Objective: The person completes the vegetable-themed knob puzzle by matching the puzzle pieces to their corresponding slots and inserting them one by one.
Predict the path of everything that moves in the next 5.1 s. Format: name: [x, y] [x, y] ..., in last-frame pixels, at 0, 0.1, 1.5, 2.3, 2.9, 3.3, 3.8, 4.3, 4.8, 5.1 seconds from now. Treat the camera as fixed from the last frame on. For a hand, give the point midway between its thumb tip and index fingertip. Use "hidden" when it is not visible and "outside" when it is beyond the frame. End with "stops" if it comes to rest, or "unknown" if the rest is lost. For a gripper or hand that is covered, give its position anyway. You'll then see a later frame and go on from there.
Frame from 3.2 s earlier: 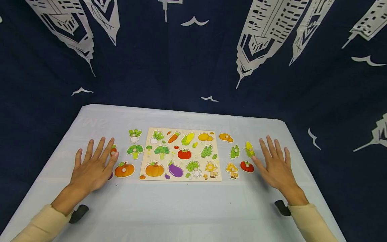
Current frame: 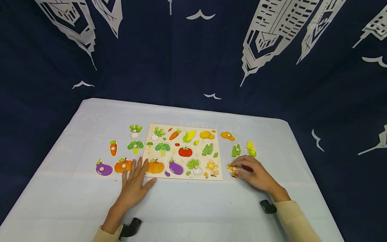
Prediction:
yellow mushroom puzzle piece: [233, 171] [233, 171] [233, 170] [232, 168] [231, 167] [227, 167] [223, 166] [217, 166] [213, 168] [212, 168]
right hand: [237, 169] [237, 169] [236, 170] [236, 169] [234, 168] [230, 168] [226, 167] [220, 167] [216, 168] [214, 169]

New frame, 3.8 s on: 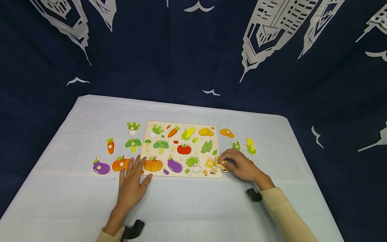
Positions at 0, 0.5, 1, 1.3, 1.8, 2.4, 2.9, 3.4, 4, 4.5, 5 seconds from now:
yellow mushroom puzzle piece: [222, 164] [216, 164] [212, 165] stops
right hand: [225, 165] [219, 165] [215, 166] [214, 167] [213, 167] [214, 166] [224, 158] [234, 154] [240, 148] stops

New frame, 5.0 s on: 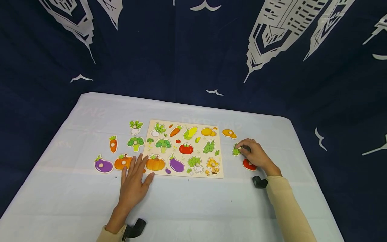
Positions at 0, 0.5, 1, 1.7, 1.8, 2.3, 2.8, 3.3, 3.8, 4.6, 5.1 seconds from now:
green pea pod puzzle piece: [237, 149] [237, 149] [236, 148] [232, 146] [231, 146] [224, 145] [216, 146] [211, 147] stops
right hand: [242, 149] [242, 148] [241, 147] [236, 146] [236, 146] [229, 144] [222, 145] [216, 147] [214, 147] stops

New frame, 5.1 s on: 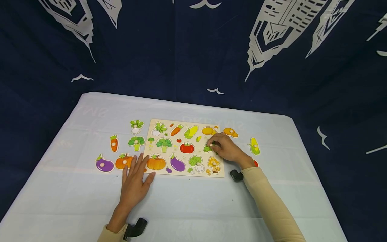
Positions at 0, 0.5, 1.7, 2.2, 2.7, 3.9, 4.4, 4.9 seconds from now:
orange-brown potato puzzle piece: [230, 132] [230, 132] [230, 132] [230, 133] [230, 133] [227, 131] [222, 130] [215, 130]
right hand: [212, 147] [216, 142] [233, 133] [235, 133] [234, 133] [232, 131] [227, 130] [220, 130]

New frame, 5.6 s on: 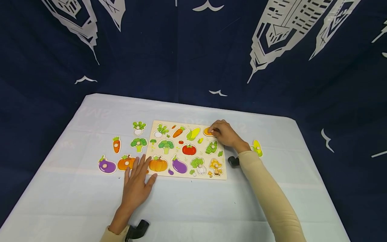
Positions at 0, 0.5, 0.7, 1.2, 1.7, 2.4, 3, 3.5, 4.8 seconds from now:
right hand: [214, 132] [214, 133] [214, 133] [215, 131] [224, 132] [241, 139] [253, 144] [259, 147] [261, 147]

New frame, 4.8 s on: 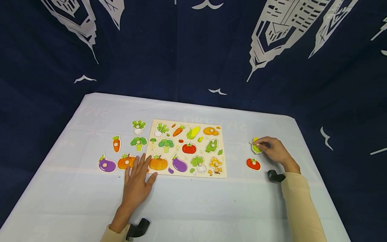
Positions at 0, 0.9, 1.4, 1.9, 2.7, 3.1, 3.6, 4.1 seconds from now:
yellow corn puzzle piece: [256, 146] [245, 142] [234, 139] [226, 136] [212, 136] [204, 135] [195, 134] [192, 133]
right hand: [260, 145] [250, 141] [239, 138] [230, 134] [216, 134] [208, 132] [199, 132] [196, 131]

